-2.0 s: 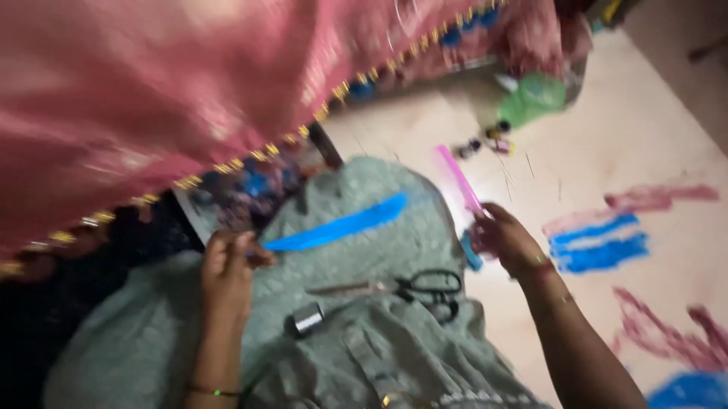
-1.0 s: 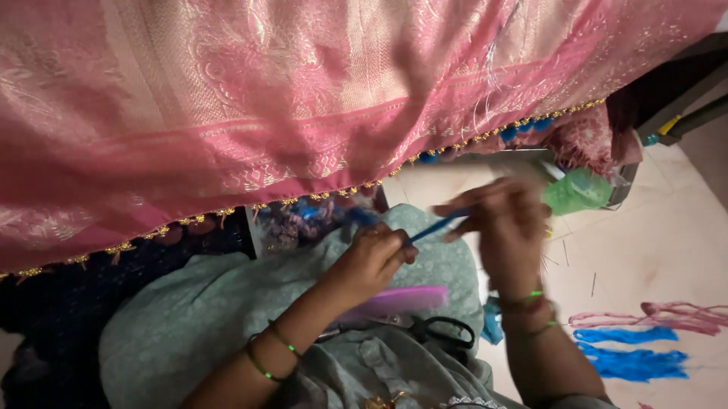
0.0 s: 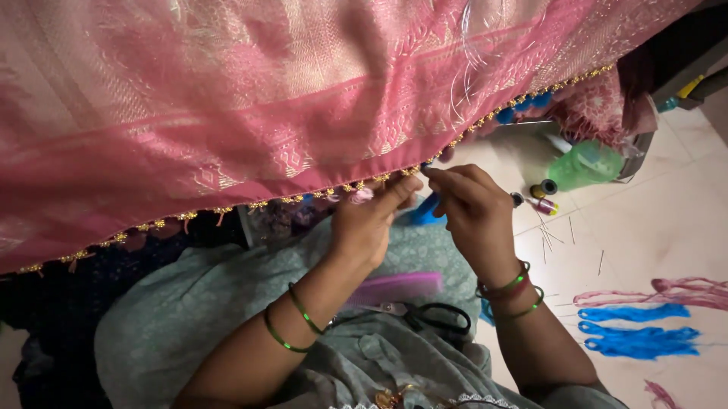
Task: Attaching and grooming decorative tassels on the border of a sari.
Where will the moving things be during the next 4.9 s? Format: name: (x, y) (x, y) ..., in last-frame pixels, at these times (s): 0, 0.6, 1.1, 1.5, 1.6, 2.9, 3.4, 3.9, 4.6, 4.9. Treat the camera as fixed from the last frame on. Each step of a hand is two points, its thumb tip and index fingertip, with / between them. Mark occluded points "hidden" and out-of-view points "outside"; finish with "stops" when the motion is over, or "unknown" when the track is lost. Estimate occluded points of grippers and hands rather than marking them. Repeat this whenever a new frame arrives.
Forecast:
blue silk thread bundle: (427, 209) (426, 210) hidden hidden hidden (546, 86) (549, 241) (428, 251) (475, 254) (445, 248)
pink sari with beaded gold border: (284, 97) (285, 98) (283, 101) (275, 102) (272, 101) (271, 98) (286, 96) (306, 107) (314, 98) (314, 101)
left hand: (409, 183)/(403, 167) (406, 190)/(411, 182) (410, 200)/(410, 187) (408, 199)/(417, 189) (409, 200)/(412, 185) (411, 193)/(418, 190) (411, 186)/(414, 181) (416, 190)/(415, 177) (418, 191)/(417, 182) (413, 193)/(411, 182)
right hand: (443, 191)/(430, 174) (431, 189)/(420, 177) (438, 191)/(429, 175) (431, 190)/(437, 176) (414, 200)/(405, 184) unknown

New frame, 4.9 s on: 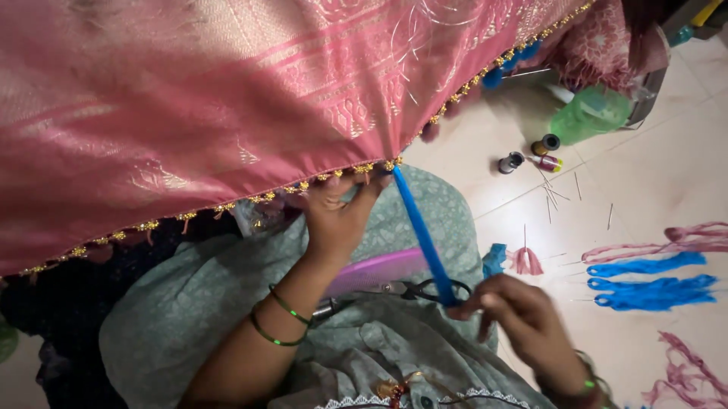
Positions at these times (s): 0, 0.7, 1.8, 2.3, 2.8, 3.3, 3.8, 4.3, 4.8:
blue silk thread bundle: (423, 236) (387, 198) (409, 197) (411, 169) (422, 190) (414, 193) (408, 207) (390, 209) (387, 180)
pink sari with beaded gold border: (262, 91) (248, 89) (250, 72) (249, 76) (238, 80) (236, 79) (247, 82) stops
left hand: (384, 180)/(381, 169) (388, 193)/(393, 188) (387, 140)/(397, 144) (377, 184)/(368, 170) (397, 143)/(401, 124) (383, 132)/(387, 115) (388, 170)/(388, 157) (376, 165)/(388, 160) (380, 176)/(396, 175)
right hand: (490, 298)/(477, 308) (442, 216)/(436, 204) (447, 186)/(433, 220) (434, 200)/(425, 216) (436, 199)/(418, 213) (435, 239)/(427, 252) (416, 259)/(412, 265) (394, 247)/(401, 250) (400, 203)/(405, 183)

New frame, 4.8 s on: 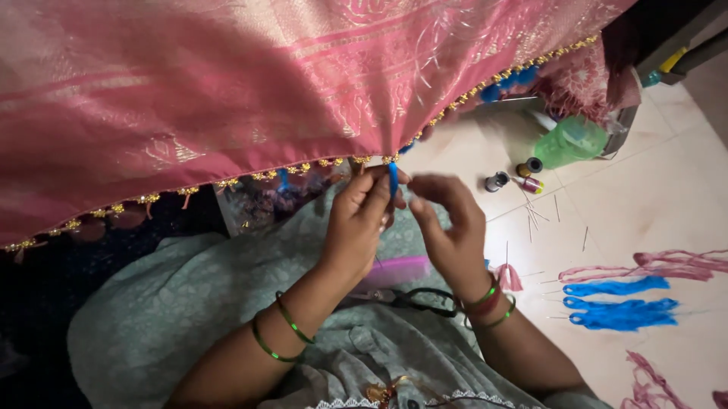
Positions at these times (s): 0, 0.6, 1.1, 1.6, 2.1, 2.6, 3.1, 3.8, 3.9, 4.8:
blue silk thread bundle: (394, 184) (388, 195) (388, 212) (361, 172) (366, 169) (377, 162) (372, 196) (381, 187) (378, 197) (391, 176)
pink plastic comb: (389, 272) (389, 272) (389, 272) (389, 272) (375, 260) (457, 177) (466, 158) (462, 199) (466, 157) (536, 181)
pink sari with beaded gold border: (267, 85) (267, 85) (271, 80) (248, 109) (241, 91) (247, 86) (247, 67) (246, 54) (252, 55) (278, 37)
left hand: (387, 180)/(402, 180) (367, 182)/(370, 172) (394, 163)/(400, 162) (364, 130)/(377, 131) (365, 128)/(385, 137) (377, 138)/(391, 145) (383, 146)/(395, 158) (382, 147)/(391, 160) (384, 148)/(393, 159) (395, 152)/(399, 155)
right hand: (408, 207)/(413, 188) (398, 176)/(387, 184) (397, 182)/(384, 192) (387, 248)/(381, 234) (411, 265)/(397, 250) (463, 179)/(434, 172) (466, 159)/(442, 154) (451, 196)/(440, 211) (453, 171)/(441, 171) (493, 177)/(517, 172)

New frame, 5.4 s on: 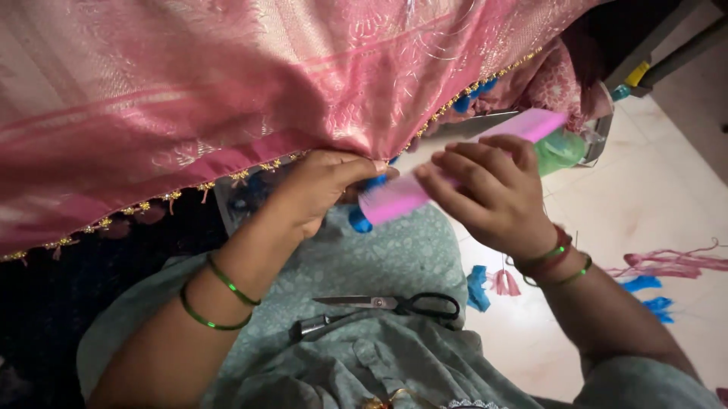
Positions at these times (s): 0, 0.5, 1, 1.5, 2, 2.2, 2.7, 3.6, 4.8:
blue silk thread bundle: (366, 195) (376, 197) (381, 204) (383, 218) (379, 200) (381, 192) (392, 205) (395, 189) (383, 182)
pink plastic comb: (464, 167) (425, 250) (366, 295) stops
pink sari with beaded gold border: (256, 82) (248, 88) (254, 87) (250, 96) (246, 86) (254, 97) (241, 90) stops
left hand: (375, 163)/(390, 172) (380, 182)/(390, 189) (380, 211)/(391, 212) (388, 190)/(387, 188) (377, 204)/(369, 195) (371, 205)/(366, 196) (384, 174)/(396, 175) (393, 180)/(399, 179) (377, 170)/(390, 172)
right hand: (435, 184)/(418, 170) (415, 269)/(395, 263) (398, 183)/(384, 187) (386, 200)/(383, 201) (386, 172)/(375, 184) (395, 178)/(383, 195) (404, 193)/(398, 200) (408, 230)/(401, 226) (410, 240)/(400, 195)

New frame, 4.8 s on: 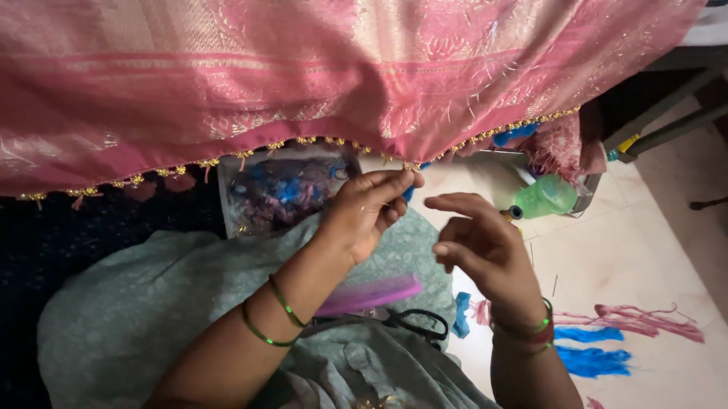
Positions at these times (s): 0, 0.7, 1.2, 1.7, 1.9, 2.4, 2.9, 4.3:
blue silk thread bundle: (408, 191) hidden hidden hidden (383, 182) (391, 212) hidden hidden
pink sari with beaded gold border: (296, 74) (298, 81) (293, 70) (278, 61) (283, 62) (298, 64) (285, 65) (302, 53)
left hand: (405, 178)/(415, 183) (407, 182)/(416, 186) (411, 188)/(415, 182) (392, 172)/(395, 160) (401, 175)/(399, 166) (403, 182)/(403, 177) (402, 179)/(400, 173) (417, 180)/(417, 169)
right hand: (434, 249)/(432, 205) (471, 221)/(469, 204) (435, 189)/(408, 182) (402, 143)/(391, 141) (401, 154)/(391, 142) (445, 208)/(427, 202) (398, 161)/(378, 149) (433, 166)/(436, 161)

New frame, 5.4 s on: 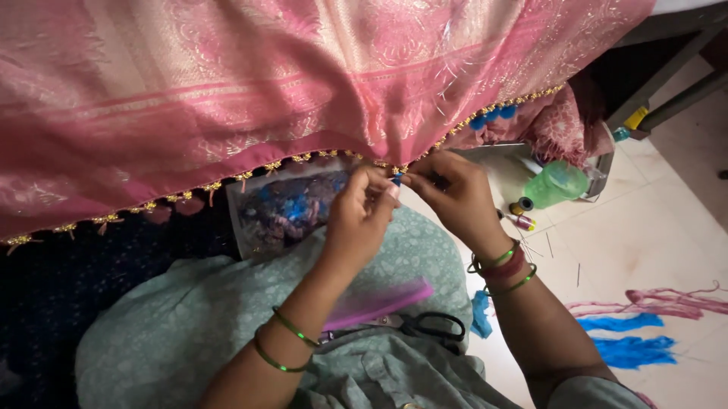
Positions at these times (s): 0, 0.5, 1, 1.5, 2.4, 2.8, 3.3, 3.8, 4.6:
blue silk thread bundle: (397, 182) (399, 187) (401, 192) (403, 197) (401, 205) (401, 205) (400, 185) (386, 219) (410, 190)
pink sari with beaded gold border: (279, 82) (291, 84) (284, 89) (289, 84) (299, 79) (299, 79) (294, 86) (280, 88) (297, 86)
left hand: (394, 189)/(391, 186) (410, 193)/(406, 186) (394, 191)/(392, 191) (404, 207)/(403, 204) (393, 198)/(400, 186) (393, 181)/(384, 185) (409, 201)/(405, 196) (387, 196)/(387, 194) (406, 203)/(400, 197)
right hand: (407, 180)/(415, 175) (430, 193)/(420, 186) (409, 197)/(396, 181) (426, 185)/(423, 178) (426, 196)/(426, 188) (434, 196)/(414, 188) (423, 214)/(423, 204) (406, 196)/(400, 183) (430, 198)/(430, 189)

